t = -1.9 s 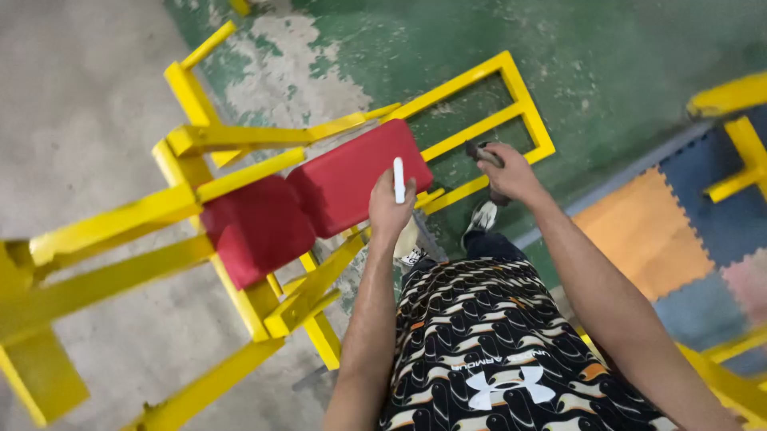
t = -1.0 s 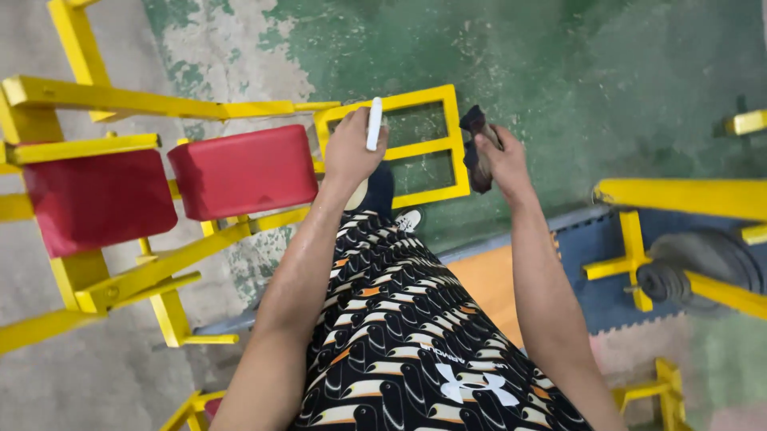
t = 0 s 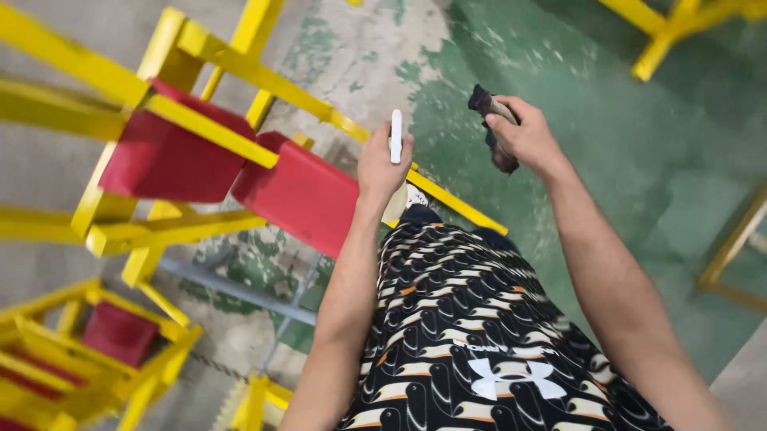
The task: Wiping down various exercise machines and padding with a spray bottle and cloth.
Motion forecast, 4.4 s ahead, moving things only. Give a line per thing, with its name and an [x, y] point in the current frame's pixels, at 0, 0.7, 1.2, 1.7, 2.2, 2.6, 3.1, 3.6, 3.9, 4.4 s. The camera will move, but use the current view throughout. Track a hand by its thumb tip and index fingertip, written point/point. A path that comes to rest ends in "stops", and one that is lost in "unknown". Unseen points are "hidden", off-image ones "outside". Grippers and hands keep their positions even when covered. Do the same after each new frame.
spray bottle with white trigger head: [395, 159] [295, 121] [290, 61] [325, 89] [292, 62] [252, 29] [256, 36] [278, 51] [322, 76] [352, 88]
dark gray cleaning cloth: [496, 128] [333, 39] outside [196, 41] [175, 55] [203, 24] [197, 29] [177, 57] [214, 50] [267, 77]
left hand: [409, 136]/[396, 125] [282, 96]/[277, 104] [266, 40]/[267, 55] [297, 71]/[289, 87] [268, 50]/[259, 69] [227, 18]/[221, 41] [229, 27]/[227, 49] [255, 46]/[249, 67] [298, 68]/[294, 88] [334, 86]/[325, 100]
right hand: [488, 119]/[487, 106] [324, 39]/[320, 36] [283, 1]/[285, 4] [225, 50]/[191, 45] [181, 79]/[155, 82] [215, 28]/[195, 42] [209, 13]/[195, 29] [194, 55]/[169, 70] [239, 43]/[229, 76] [290, 79]/[279, 94]

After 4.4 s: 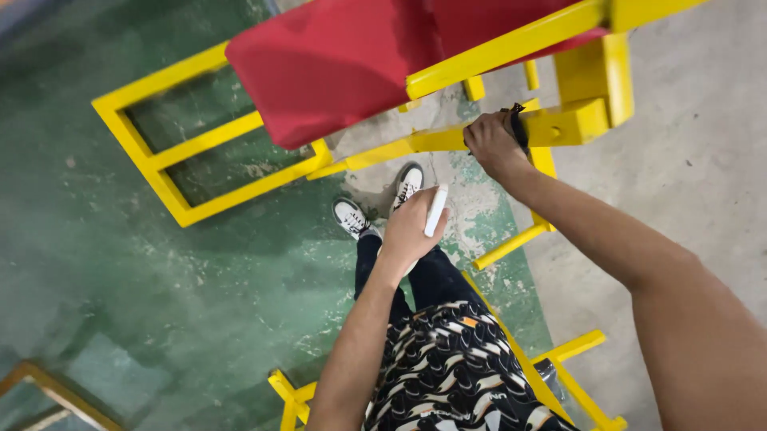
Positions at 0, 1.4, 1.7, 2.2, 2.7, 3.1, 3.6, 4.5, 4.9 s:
spray bottle with white trigger head: [430, 226] [414, 224] [417, 236] [493, 235] [532, 233] [529, 251] [537, 253] [535, 267] [525, 276]
dark gray cleaning cloth: [501, 127] [480, 134] [481, 142] [596, 192] [541, 182] [526, 149] [534, 171] [520, 145] [555, 216]
left hand: [446, 211]/[440, 188] [430, 210]/[426, 189] [438, 224]/[435, 208] [517, 224]/[509, 218] [551, 219]/[542, 193] [546, 233]/[533, 210] [556, 234]/[540, 211] [554, 247]/[535, 221] [544, 258]/[537, 231]
right hand: [481, 147]/[478, 125] [466, 147]/[465, 132] [467, 166]/[463, 146] [593, 213]/[592, 185] [521, 197]/[538, 166] [512, 149]/[528, 121] [532, 169]/[547, 142] [519, 139]/[525, 117] [540, 229]/[544, 202]

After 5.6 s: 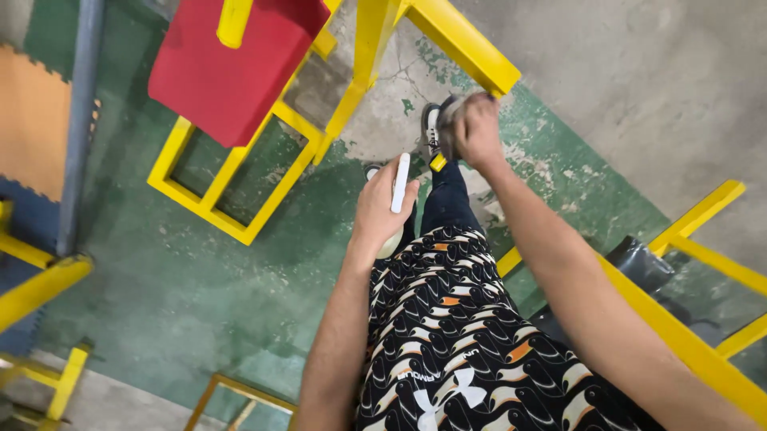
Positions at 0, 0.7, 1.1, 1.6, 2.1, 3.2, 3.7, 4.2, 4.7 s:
spray bottle with white trigger head: [397, 204] [417, 191] [439, 172] [446, 169] [400, 201] [566, 368] [579, 353] [603, 348] [602, 326]
dark gray cleaning cloth: [458, 123] [462, 125] [458, 125] [454, 138] [433, 165] [533, 364] [563, 381] [619, 348] [614, 309]
left hand: [414, 182]/[402, 155] [438, 171]/[428, 144] [462, 151]/[449, 121] [470, 151]/[463, 121] [429, 191]/[427, 166] [582, 381]/[582, 366] [594, 359]/[590, 347] [616, 352]/[622, 338] [614, 326]/[620, 312]
right hand: [457, 119]/[462, 106] [470, 110]/[481, 113] [469, 110]/[471, 119] [449, 128]/[451, 129] [426, 166]/[441, 160] [549, 366]/[542, 362] [580, 382]/[574, 377] [612, 337]/[641, 346] [594, 301]/[618, 293]

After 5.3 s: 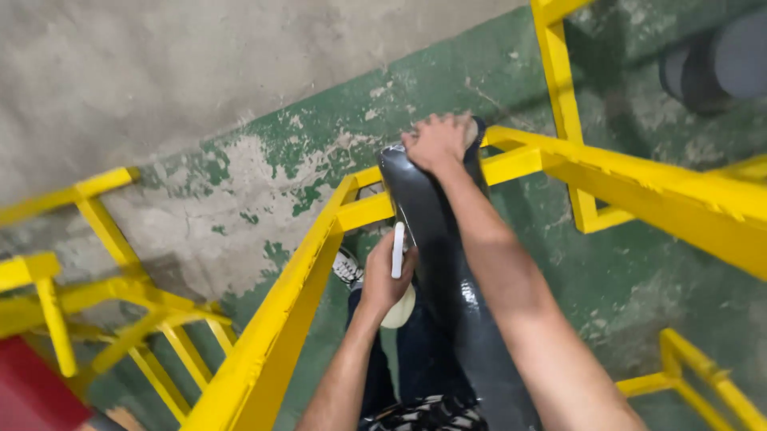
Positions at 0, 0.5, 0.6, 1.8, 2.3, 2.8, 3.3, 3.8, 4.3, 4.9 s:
spray bottle with white trigger head: [398, 269] [392, 254] [392, 257] [411, 260] [438, 256] [455, 247] [445, 253] [382, 278] [354, 309] [346, 349]
dark gray cleaning cloth: [453, 134] [408, 187] [397, 150] [454, 135] [506, 171] [504, 149] [495, 150] [402, 187] [350, 215] [317, 258]
left hand: [415, 246]/[408, 229] [409, 231]/[401, 220] [407, 233]/[397, 221] [430, 236]/[418, 221] [459, 235]/[446, 219] [476, 227]/[463, 208] [464, 235]/[453, 214] [397, 257]/[385, 243] [367, 290]/[351, 269] [344, 341]/[339, 329]
right hand: [407, 137]/[417, 126] [404, 219]/[389, 202] [373, 188]/[373, 179] [446, 139]/[453, 114] [495, 186]/[496, 163] [491, 145]/[496, 136] [488, 133]/[493, 131] [391, 206]/[377, 186] [340, 217]/[326, 207] [334, 262]/[301, 248]

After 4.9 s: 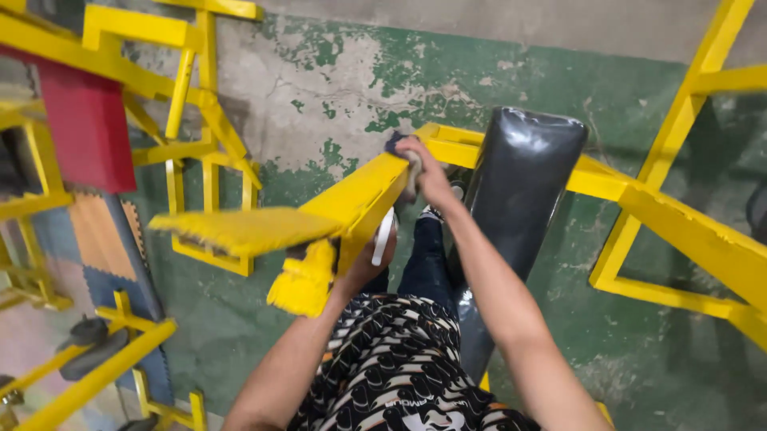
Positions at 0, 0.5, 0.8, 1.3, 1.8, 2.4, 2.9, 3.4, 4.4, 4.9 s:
spray bottle with white trigger head: [380, 247] [381, 243] [380, 239] [403, 227] [514, 213] [580, 258] [578, 276] [596, 294] [612, 304] [554, 266]
dark gray cleaning cloth: [406, 163] [394, 171] [400, 154] [416, 156] [653, 205] [691, 239] [668, 219] [679, 299] [621, 255] [602, 240]
left hand: [382, 241]/[383, 230] [370, 225]/[369, 219] [388, 224]/[389, 224] [416, 216]/[414, 200] [534, 206]/[538, 187] [601, 258]/[627, 235] [598, 276]/[622, 257] [622, 297]/[642, 276] [628, 309]/[651, 292] [577, 268]/[593, 248]
right hand: [415, 175]/[400, 147] [408, 182]/[387, 158] [411, 166]/[387, 145] [427, 151]/[410, 134] [620, 194]/[644, 178] [661, 232]/[689, 215] [637, 210]/[658, 198] [634, 301]/[666, 268] [603, 212]/[611, 206] [614, 231]/[604, 228]

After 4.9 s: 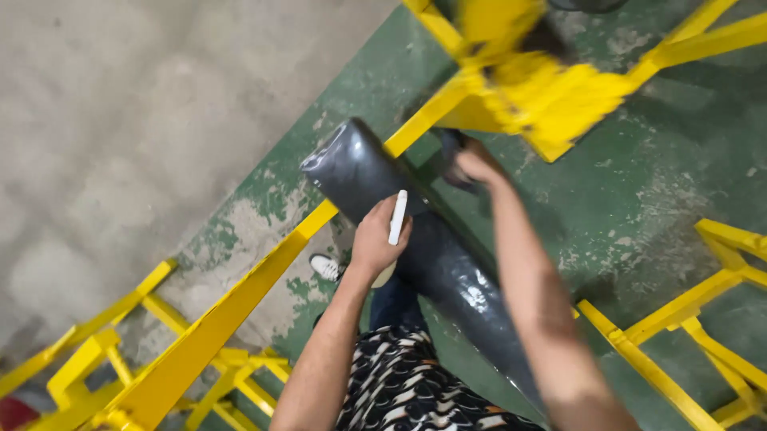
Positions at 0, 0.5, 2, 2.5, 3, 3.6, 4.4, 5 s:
spray bottle with white trigger head: [393, 235] [372, 273] [351, 306] [380, 325] [413, 333] [483, 369] [482, 370] [460, 371]
dark gray cleaning cloth: [457, 159] [446, 213] [449, 218] [473, 271] [436, 306] [519, 310] [550, 360] [515, 359]
left hand: [407, 219]/[400, 196] [380, 264]/[379, 257] [365, 293]/[361, 272] [397, 316]/[397, 294] [427, 325]/[427, 314] [497, 362]/[500, 344] [494, 361]/[497, 348] [474, 365]/[477, 353]
right hand: [451, 148]/[450, 150] [450, 221]/[452, 212] [445, 210]/[453, 213] [462, 272]/[475, 257] [422, 317]/[423, 297] [503, 318]/[510, 299] [531, 363]/[542, 348] [500, 365]/[511, 350]

